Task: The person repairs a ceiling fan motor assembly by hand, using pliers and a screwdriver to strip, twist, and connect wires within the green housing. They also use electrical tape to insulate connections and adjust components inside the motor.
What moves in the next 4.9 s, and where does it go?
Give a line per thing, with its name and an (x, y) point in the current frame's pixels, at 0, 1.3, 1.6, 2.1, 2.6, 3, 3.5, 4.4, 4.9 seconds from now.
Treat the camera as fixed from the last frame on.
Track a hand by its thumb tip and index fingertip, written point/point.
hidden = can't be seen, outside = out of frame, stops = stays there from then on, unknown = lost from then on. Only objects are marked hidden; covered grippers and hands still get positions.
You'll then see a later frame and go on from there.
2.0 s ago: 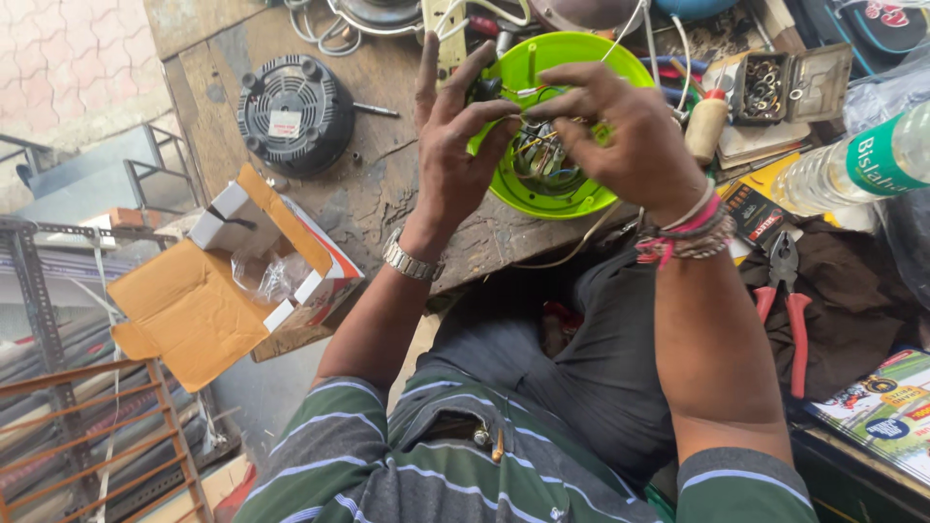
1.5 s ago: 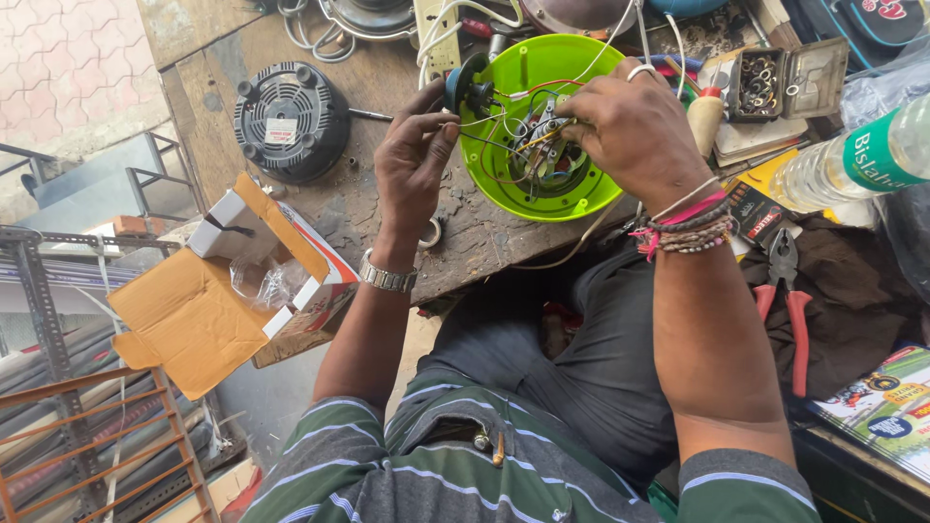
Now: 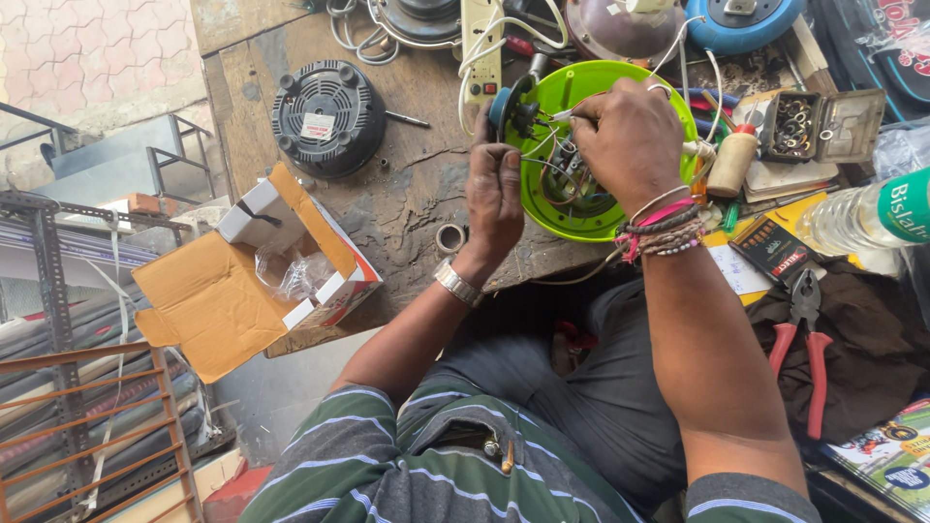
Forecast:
white test wire: (671, 46) (665, 48) (666, 47) (663, 55) (646, 73) (661, 80) (648, 83) (644, 89) (637, 96)
left hand: (514, 155)/(516, 152) (517, 162)/(521, 160) (520, 161)/(522, 160) (517, 160)/(519, 159) (510, 160)/(514, 159) (508, 159)/(514, 157) (505, 145)/(504, 149) (562, 158)/(566, 150) (592, 243)/(603, 237)
right hand: (571, 125)/(578, 115) (557, 144)/(563, 129) (558, 142)/(558, 127) (560, 139)/(563, 127) (682, 43)/(696, 50) (730, 32)/(736, 42) (710, 62)/(716, 49) (701, 65)/(706, 55) (679, 71)/(680, 61)

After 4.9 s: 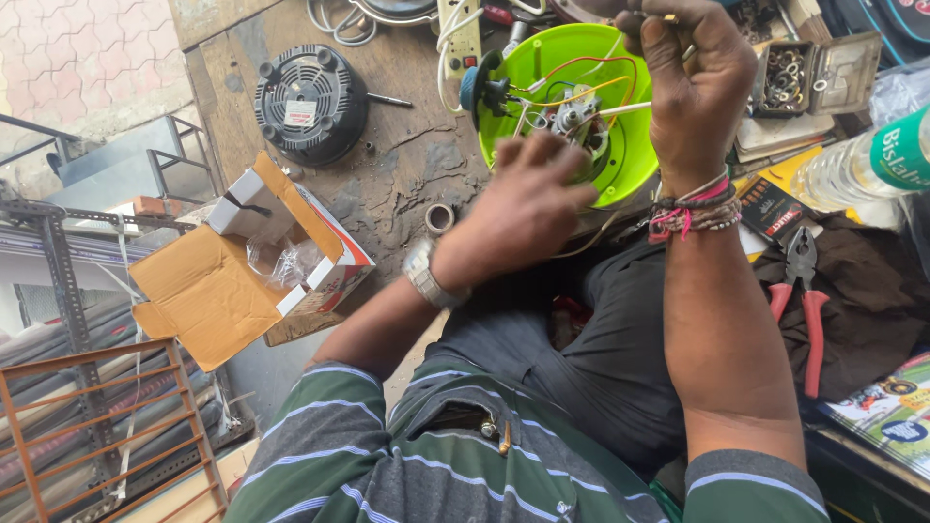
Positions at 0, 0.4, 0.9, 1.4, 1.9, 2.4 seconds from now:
white test wire: (607, 54) (538, 87) (526, 95) (538, 86) (565, 68) (559, 74)
left hand: (570, 210)/(580, 203) (563, 243)/(592, 211) (485, 136)/(466, 108) (467, 118)/(460, 93) (477, 109)/(460, 60) (444, 92)/(467, 60)
right hand: (643, 22)/(644, 11) (554, 79)/(559, 63) (540, 95)/(546, 90) (551, 94)/(561, 87) (554, 95)/(563, 87) (567, 86)/(576, 81)

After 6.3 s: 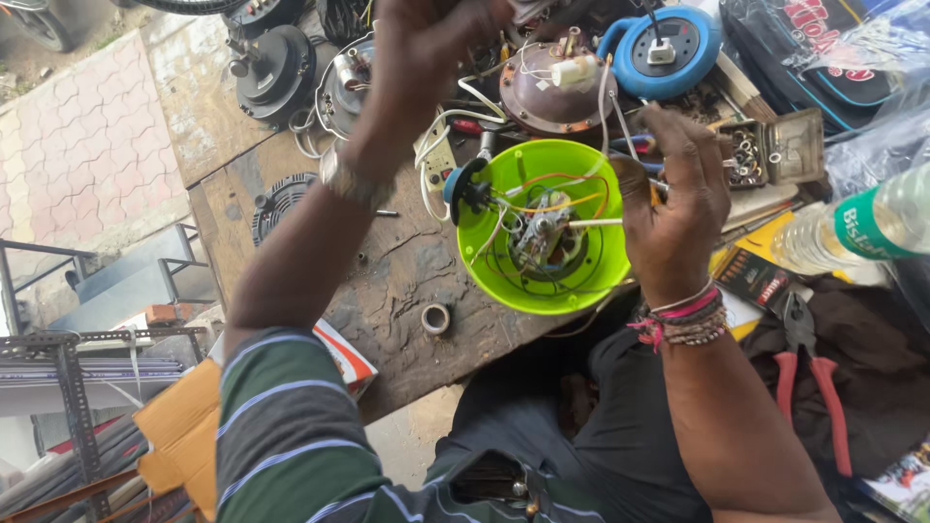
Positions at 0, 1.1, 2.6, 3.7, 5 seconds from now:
red-handled pliers: (804, 356) (785, 354) (538, 390) (810, 362) (764, 400)
beige wire with red tip: (581, 327) (563, 339) (560, 349) (545, 352) (538, 345)
left hand: (505, 3)/outside (514, 364)/(518, 347) (518, 361)/(513, 349) (479, 334)/(500, 325) (429, 191)/(381, 140)
right hand: (613, 163)/(643, 127) (744, 386)/(781, 370) (521, 424)/(518, 386) (769, 406)/(818, 396) (479, 198)/(487, 188)

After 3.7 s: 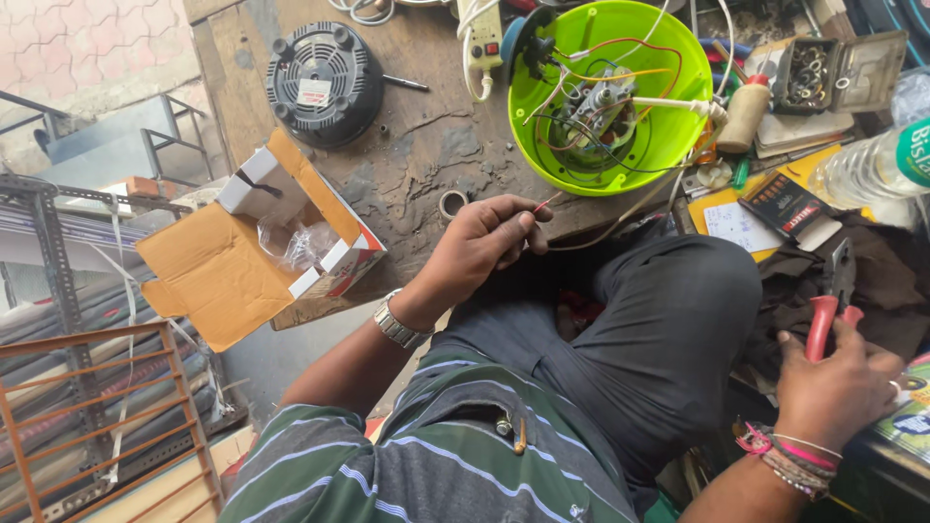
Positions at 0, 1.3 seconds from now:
left hand: (529, 218)/(548, 214) (501, 57)/outside
right hand: (783, 345)/(834, 336) (556, 68)/(565, 57)

